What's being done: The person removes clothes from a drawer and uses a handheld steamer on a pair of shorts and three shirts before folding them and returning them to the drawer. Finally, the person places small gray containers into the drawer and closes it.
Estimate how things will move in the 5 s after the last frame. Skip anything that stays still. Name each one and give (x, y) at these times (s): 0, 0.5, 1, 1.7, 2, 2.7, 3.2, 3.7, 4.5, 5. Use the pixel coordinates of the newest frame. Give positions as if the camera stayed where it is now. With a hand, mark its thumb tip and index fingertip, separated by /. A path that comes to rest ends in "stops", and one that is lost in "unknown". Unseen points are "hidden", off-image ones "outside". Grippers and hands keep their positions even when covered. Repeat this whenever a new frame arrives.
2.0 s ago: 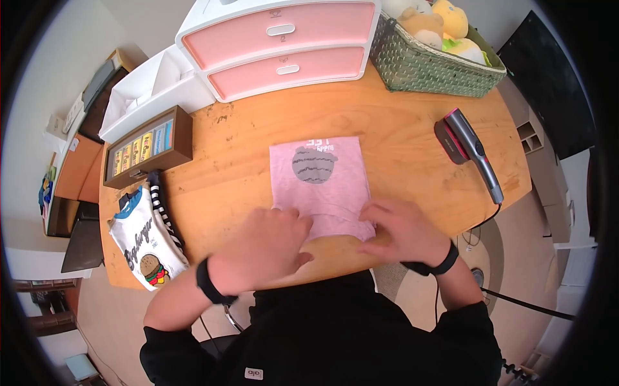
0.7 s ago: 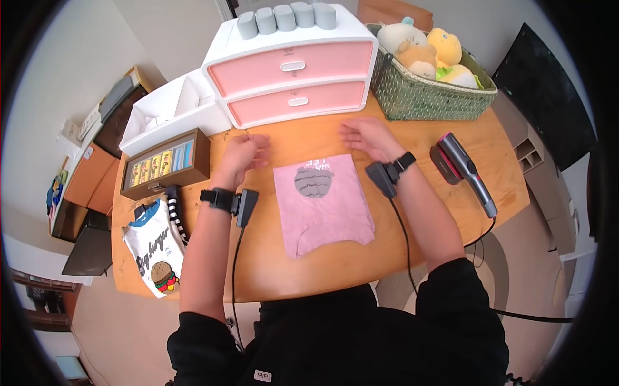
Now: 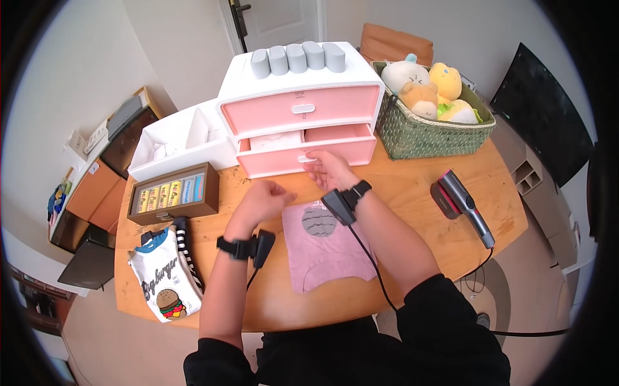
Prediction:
pink printed shirt: (327, 245) (327, 245) (325, 241) (330, 281) (331, 281) (331, 281) (331, 281) (330, 281) (361, 158) (344, 138)
lower pink plastic drawer: (307, 158) (312, 191) (315, 191) (315, 191) (315, 191) (316, 207) stops
left hand: (293, 196)/(283, 196) (297, 243)/(277, 230) (302, 267)/(285, 258) (300, 312)/(297, 312) (289, 301)/(280, 301) (244, 211)/(243, 207) (264, 264)/(252, 255) (309, 313)/(300, 310) (299, 131)/(311, 135) (293, 117)/(298, 121)
right hand: (308, 153)/(305, 157) (317, 188)/(313, 192) (361, 253)/(370, 251) (369, 295)/(372, 295) (383, 278)/(390, 275) (388, 190)/(386, 187) (396, 235)/(403, 228) (361, 302)/(373, 305) (414, 124)/(403, 128) (382, 108)/(375, 113)

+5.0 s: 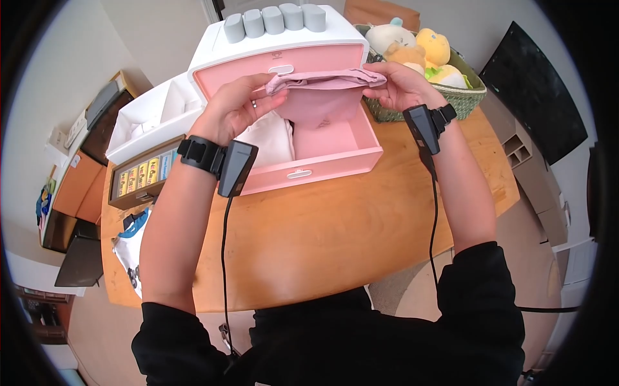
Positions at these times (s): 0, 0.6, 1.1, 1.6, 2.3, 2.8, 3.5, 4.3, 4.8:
pink printed shirt: (325, 96) (327, 133) (318, 94) (324, 132) (324, 135) (322, 134) (317, 117) (317, 117) hidden
lower pink plastic drawer: (299, 172) (299, 172) (299, 172) (299, 172) (299, 172) (299, 172) (299, 172) (286, 118) (285, 107)
left hand: (268, 76)/(274, 80) (291, 139)/(285, 141) (284, 70)/(285, 73) (296, 154)/(287, 151) (301, 147)/(299, 124) (301, 155)/(293, 113) (299, 161)/(281, 152) (263, 145)/(251, 124) (275, 219)/(269, 191)
right hand: (366, 64)/(359, 70) (355, 116)/(364, 127) (346, 74)/(351, 83) (356, 122)/(359, 117) (348, 138)/(346, 128) (349, 131)/(345, 122) (341, 155)/(339, 139) (302, 141)/(303, 118) (322, 141)/(323, 155)

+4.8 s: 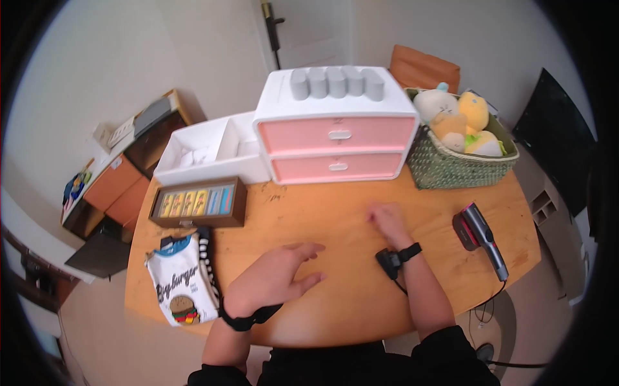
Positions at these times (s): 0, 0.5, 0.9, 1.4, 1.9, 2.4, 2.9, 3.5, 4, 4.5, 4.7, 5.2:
white burger shirt with tan sleeves: (180, 281) (180, 281) (169, 294) (143, 302) (253, 243) (319, 251) (331, 279) (329, 272) (332, 270) (318, 282) (319, 281) (323, 284)
left hand: (322, 276)/(320, 250) (164, 288)/(145, 277) (158, 267)/(147, 262) (133, 269)/(135, 257) (181, 187)/(187, 168) (243, 288)/(267, 278) (302, 305)/(307, 284) (266, 244)/(265, 245) (169, 273)/(180, 258) (147, 276)/(152, 258) (156, 271)/(154, 253) (201, 261)/(197, 242)
right hand: (367, 205)/(366, 218) (370, 199)/(368, 212) (202, 254)/(209, 252) (187, 253)/(188, 249) (304, 140)/(306, 138) (424, 245)/(419, 240) (367, 295)/(378, 284) (402, 210)/(396, 214) (492, 241)/(476, 226) (502, 251)/(491, 247) (502, 253)/(494, 251) (484, 236)/(483, 241)

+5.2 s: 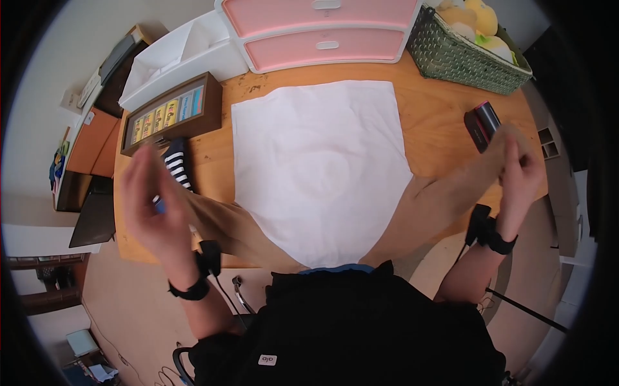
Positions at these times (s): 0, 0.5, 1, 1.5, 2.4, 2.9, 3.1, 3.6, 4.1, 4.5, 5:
white burger shirt with tan sleeves: (322, 174) (322, 177) (320, 177) (320, 179) (326, 183) (327, 177) (325, 176) (324, 174) (326, 173) (331, 173) (341, 157)
left hand: (161, 171)/(149, 146) (247, 204)/(239, 174) (232, 211)/(232, 203) (234, 204)/(236, 207) (363, 150)/(359, 132) (333, 131)/(324, 129) (315, 143)/(305, 141) (294, 139)/(287, 137) (291, 135)/(284, 133) (375, 103)/(372, 90) (374, 75)/(370, 67)
right hand: (510, 136)/(507, 144) (421, 172)/(431, 152) (420, 179)/(426, 178) (417, 185)/(424, 190) (401, 177)/(403, 175) (402, 186)/(407, 182) (407, 191)/(414, 186) (408, 206)/(419, 206) (407, 231)/(417, 234) (394, 245)/(404, 251) (404, 231)/(414, 235)

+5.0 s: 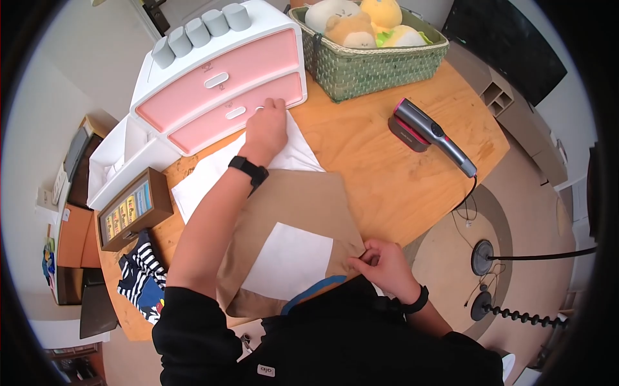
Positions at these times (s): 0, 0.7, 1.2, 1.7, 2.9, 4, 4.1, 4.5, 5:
white burger shirt with tan sleeves: (274, 212) (276, 217) (270, 213) (269, 212) (253, 226) (255, 228) stops
left hand: (284, 124)/(279, 117) (331, 179)/(324, 165) (280, 182)/(264, 176) (232, 193)/(222, 195) (201, 260)/(190, 249) (200, 246)/(197, 234) (203, 259)/(194, 240) (201, 272)/(198, 269) (203, 274)/(202, 275)
right hand: (352, 259)/(364, 259) (357, 241)/(364, 231) (359, 242)/(362, 232) (361, 244)/(362, 232) (324, 204)/(327, 190) (252, 195)/(259, 190) (247, 188)/(253, 185) (252, 186)/(254, 182) (231, 321)/(250, 317)

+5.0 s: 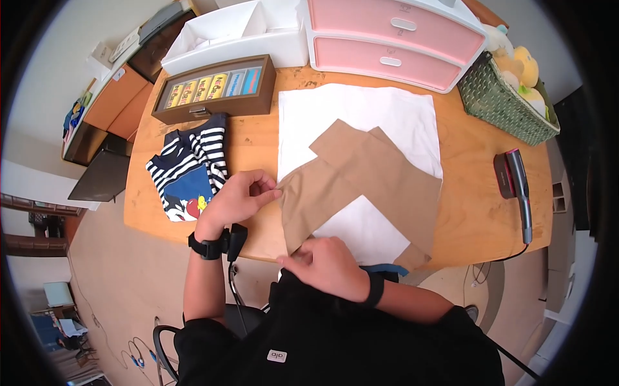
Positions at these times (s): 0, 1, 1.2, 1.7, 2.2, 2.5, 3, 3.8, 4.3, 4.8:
white burger shirt with tan sleeves: (359, 179) (355, 182) (355, 178) (357, 176) (358, 178) (356, 174) (358, 172) (367, 174) (385, 180) (396, 173)
left hand: (279, 193)/(274, 193) (275, 195)/(264, 184) (302, 236)/(291, 225) (305, 243)/(294, 220) (297, 182)/(288, 163) (307, 142)/(302, 125) (335, 129)/(328, 127) (370, 151)/(368, 138) (438, 111)/(428, 113) (443, 90)/(440, 97)
right hand: (284, 260)/(305, 263) (411, 147)/(414, 150) (391, 146)/(399, 150) (395, 126)/(402, 134) (386, 142)/(397, 139) (384, 146)/(390, 144) (383, 145)/(387, 143) (425, 244)/(437, 250) (424, 254)/(430, 262) (463, 241)/(462, 245)

